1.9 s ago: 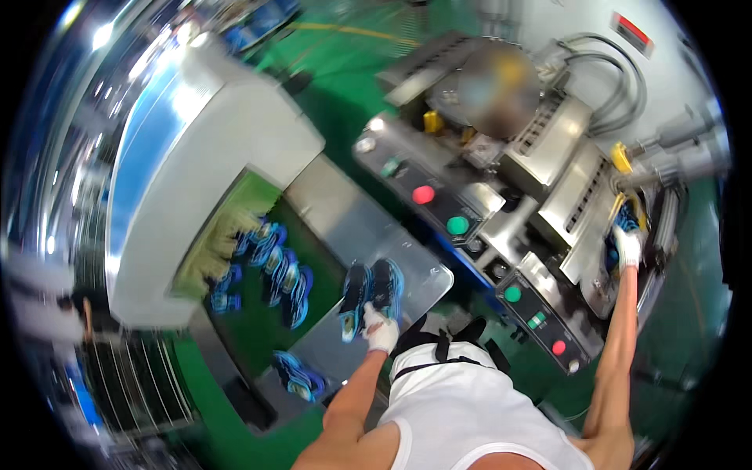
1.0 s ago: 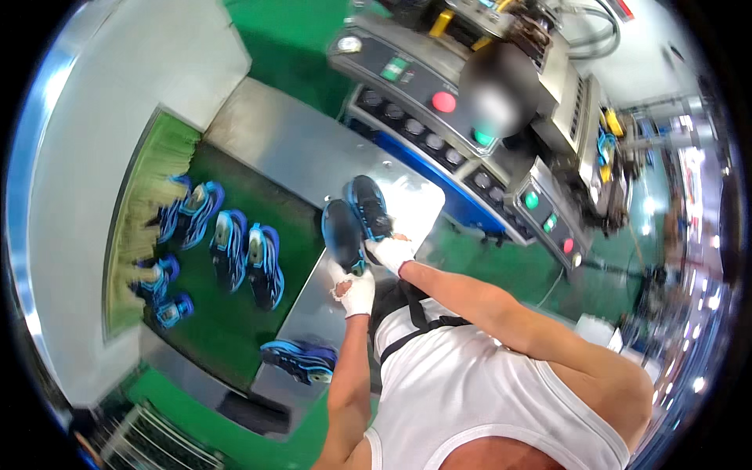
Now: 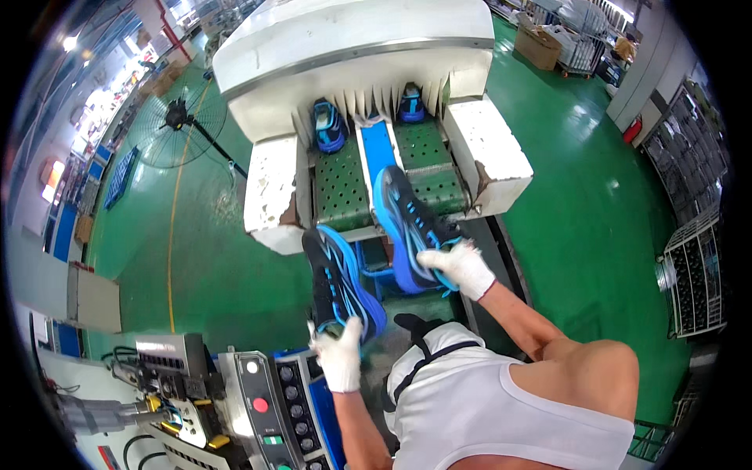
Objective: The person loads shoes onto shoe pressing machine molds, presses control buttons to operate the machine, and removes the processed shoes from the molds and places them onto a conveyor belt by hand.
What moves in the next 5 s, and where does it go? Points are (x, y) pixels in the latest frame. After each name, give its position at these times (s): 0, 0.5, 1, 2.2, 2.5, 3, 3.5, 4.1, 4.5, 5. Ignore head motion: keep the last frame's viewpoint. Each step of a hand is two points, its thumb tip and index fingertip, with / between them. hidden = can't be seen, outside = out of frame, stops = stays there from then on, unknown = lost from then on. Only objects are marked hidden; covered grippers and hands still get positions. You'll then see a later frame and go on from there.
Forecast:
black and blue sneaker: (343, 286) (349, 169) stops
black and blue sneaker: (415, 230) (442, 159) (451, 86) stops
left hand: (353, 320)/(314, 321) (359, 193)/(324, 184) outside outside outside outside outside outside outside outside
right hand: (421, 257)/(432, 255) (430, 154)/(448, 129) (388, 330)/(370, 322) outside outside outside outside outside outside outside

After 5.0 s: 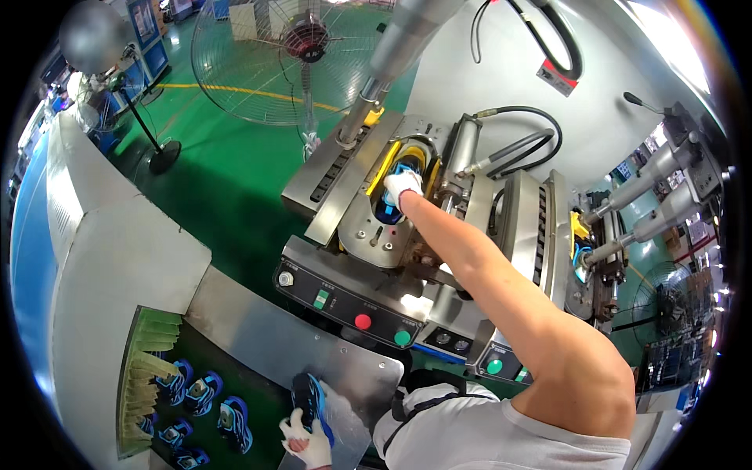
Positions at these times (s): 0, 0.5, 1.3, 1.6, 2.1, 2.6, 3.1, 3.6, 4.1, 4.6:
black and blue sneaker: (582, 261) (582, 261) (582, 261) (582, 261) (582, 261) (582, 261) (530, 239) (552, 275) (355, 401) (350, 385)
black and blue sneaker: (311, 408) (327, 411) (322, 425) stops
black and blue sneaker: (398, 190) (417, 177) (405, 171) stops
black and blue sneaker: (192, 459) (192, 459) (192, 459) (197, 464) outside (512, 413) (598, 375) (626, 324) (545, 240) (581, 293)
left hand: (319, 417)/(301, 404) (346, 415)/(329, 405) (210, 463)/(194, 466) (202, 461)/(201, 460) (252, 468)/(248, 469) (478, 372)/(503, 353) (520, 235)/(506, 212) (511, 284)/(501, 264) (332, 411)/(306, 397) (367, 404)/(336, 397)
right hand: (401, 173)/(407, 171) (412, 149)/(413, 151) (451, 348)/(460, 325) (465, 392)/(477, 363) (326, 466)/(316, 435) (443, 404)/(443, 381) (544, 405)/(537, 393) (567, 343)/(565, 332) (519, 240)/(520, 240) (474, 343)/(485, 319)

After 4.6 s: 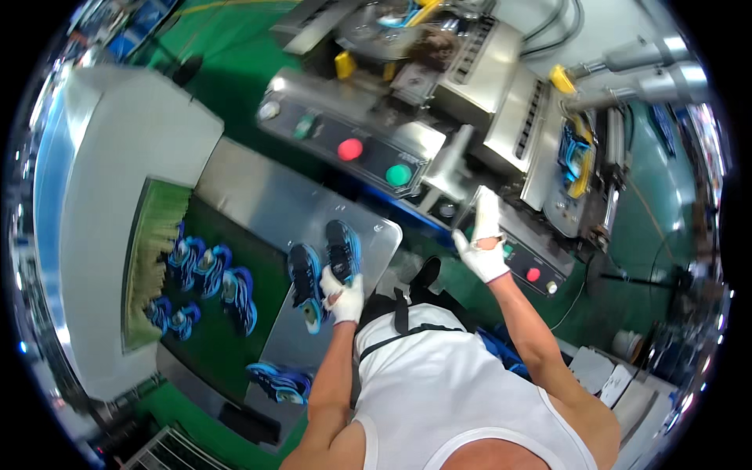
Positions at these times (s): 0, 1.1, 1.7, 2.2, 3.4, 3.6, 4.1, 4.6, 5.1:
black and blue sneaker: (343, 253) (402, 274) (532, 421) (555, 440) (555, 440) (555, 440) (555, 440) hidden hidden
black and blue sneaker: (305, 286) (371, 240) (574, 364) (574, 389) hidden hidden hidden hidden hidden
black and blue sneaker: (239, 300) (239, 300) hidden hidden (270, 295) (288, 255) (448, 226) (486, 208) (475, 194)
left hand: (358, 278)/(328, 267) (364, 279)/(341, 262) (555, 368)/(568, 337) (547, 386)/(566, 367) (275, 298)/(268, 293) (327, 274)/(323, 264) (320, 179)/(306, 154) (373, 187)/(366, 159) (348, 129)/(346, 100)
right hand: (477, 221)/(490, 194) (399, 292)/(397, 308) (523, 420)/(513, 427) (551, 431)/(558, 443) (340, 301)/(340, 268) (332, 274)/(325, 255) (459, 258)/(445, 226) (503, 248)/(501, 251) (487, 234)/(475, 207)

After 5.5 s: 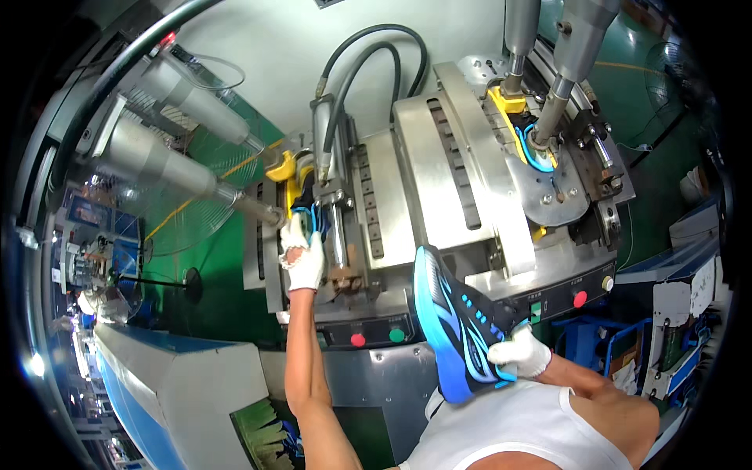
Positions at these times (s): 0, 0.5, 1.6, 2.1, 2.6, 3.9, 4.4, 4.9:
black and blue sneaker: (305, 216) (299, 219) (407, 414) (412, 410) (408, 415) stops
black and blue sneaker: (535, 146) (535, 146) (535, 146) (535, 146) (535, 146) (535, 146) (493, 152) (492, 296)
black and blue sneaker: (462, 324) (467, 317) (343, 205) (310, 223) stops
black and blue sneaker: outside outside outside outside outside (582, 338) (622, 299) (554, 182)
left hand: (316, 236)/(296, 215) (295, 223)/(269, 205) (430, 413)/(408, 417) (438, 405)/(414, 407) outside (511, 231)/(498, 200) (484, 151)/(465, 143) (438, 333)/(428, 307)
right hand: (488, 355)/(466, 308) (487, 346)/(473, 307) (336, 193)/(338, 184) (420, 312)/(394, 295) (483, 338)/(474, 306) (547, 346)/(539, 342) (587, 335)/(583, 333) (528, 182)/(531, 182)

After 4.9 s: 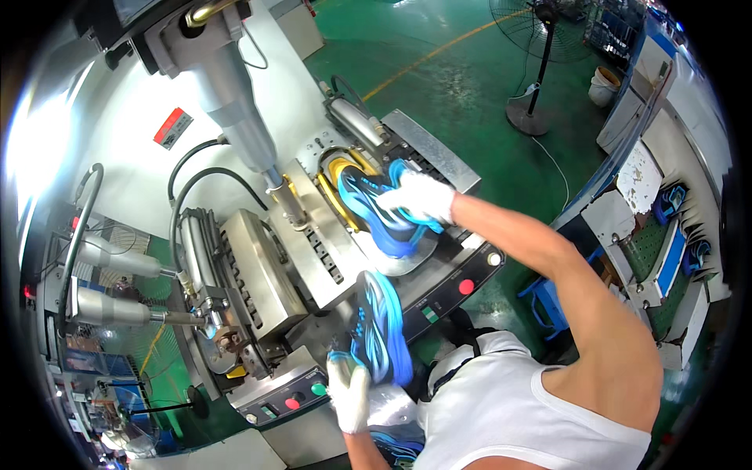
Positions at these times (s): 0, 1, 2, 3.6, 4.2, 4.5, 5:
black and blue sneaker: (408, 440) (408, 440) (393, 388) (667, 218) stops
black and blue sneaker: (378, 329) (396, 408) (426, 392) hidden hidden (685, 293) (685, 293)
black and blue sneaker: (385, 209) (369, 183) stops
black and blue sneaker: outside outside outside outside (391, 465) (369, 452) (356, 397)
left hand: (362, 370)/(346, 352) (425, 410)/(407, 418) (415, 406)/(396, 413) outside outside (380, 447)/(373, 448) (300, 426)/(276, 424)
right hand: (388, 209)/(397, 206) (434, 321)/(409, 299) (436, 398)/(447, 396) (527, 318)/(524, 300) (441, 399)/(432, 376) (396, 441)/(378, 437) (385, 398)/(385, 393)

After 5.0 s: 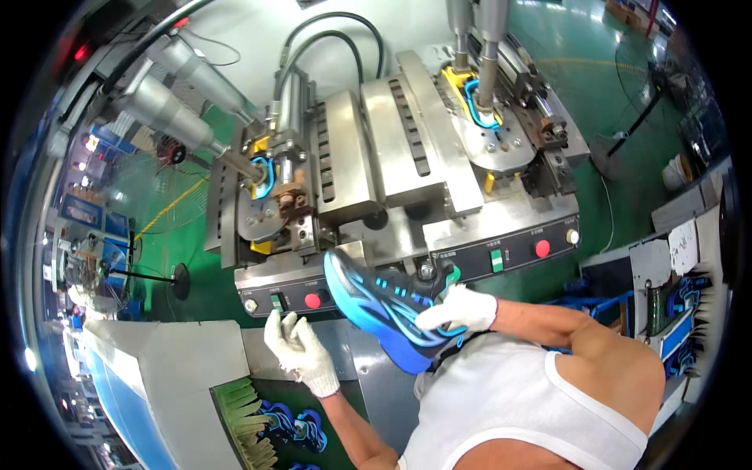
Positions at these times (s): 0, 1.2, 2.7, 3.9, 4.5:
black and blue sneaker: (261, 176) (282, 186) (374, 397) (365, 403) (365, 403)
black and blue sneaker: (388, 310) (382, 220) (307, 186) (266, 213) (266, 213)
black and blue sneaker: outside outside outside outside (346, 466)
left hand: (303, 325)/(276, 314) (288, 214)/(278, 192) (395, 404)/(379, 403) outside outside
right hand: (417, 322)/(416, 318) (438, 279)/(409, 249) (302, 178)/(304, 175) (465, 297)/(449, 259) (402, 398)/(397, 366)

